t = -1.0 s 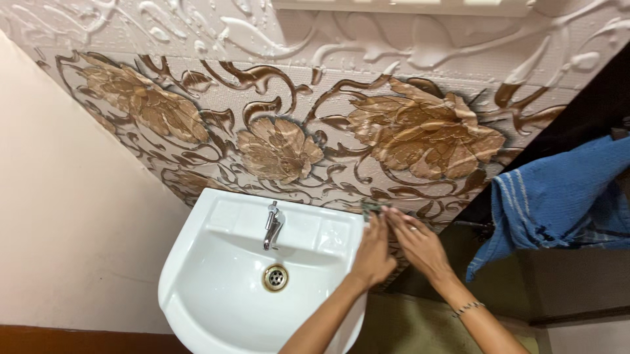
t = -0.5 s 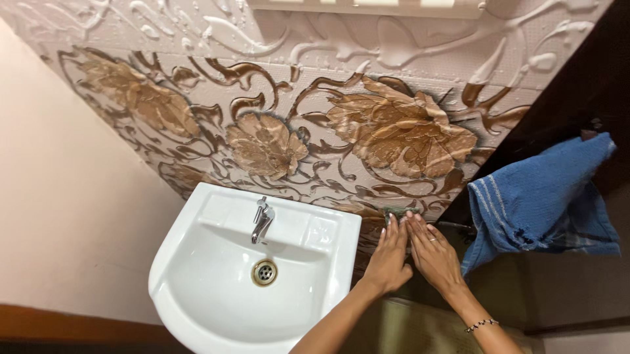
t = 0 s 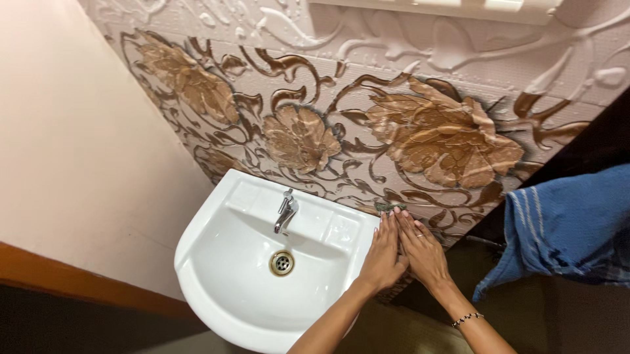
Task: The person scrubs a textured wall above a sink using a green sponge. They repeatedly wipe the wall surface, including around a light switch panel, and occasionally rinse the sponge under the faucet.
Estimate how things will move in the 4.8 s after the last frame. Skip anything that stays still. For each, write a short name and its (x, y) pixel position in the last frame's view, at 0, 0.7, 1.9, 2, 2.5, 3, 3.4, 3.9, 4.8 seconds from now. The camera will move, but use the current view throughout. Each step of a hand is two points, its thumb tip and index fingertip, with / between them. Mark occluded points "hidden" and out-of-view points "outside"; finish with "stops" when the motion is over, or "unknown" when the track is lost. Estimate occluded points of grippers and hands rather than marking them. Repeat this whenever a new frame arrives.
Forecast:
green sponge: (390, 208) (372, 199) (337, 188) (330, 186) (305, 175) (302, 175) (299, 177) (295, 176) (291, 176)
left hand: (404, 260)/(389, 214) (386, 247)/(373, 205) (349, 230)/(340, 193) (344, 227)/(333, 190) (301, 193)/(297, 172) (279, 188)/(270, 173) (275, 186)/(274, 177) (260, 176)/(267, 182) (278, 179)/(277, 177)
right hand: (407, 244)/(398, 216) (392, 229)/(382, 204) (347, 214)/(345, 194) (341, 211)/(338, 192) (318, 201)/(311, 182) (315, 201)/(300, 185) (313, 205)/(306, 186) (309, 202)/(301, 183) (303, 202)/(295, 182)

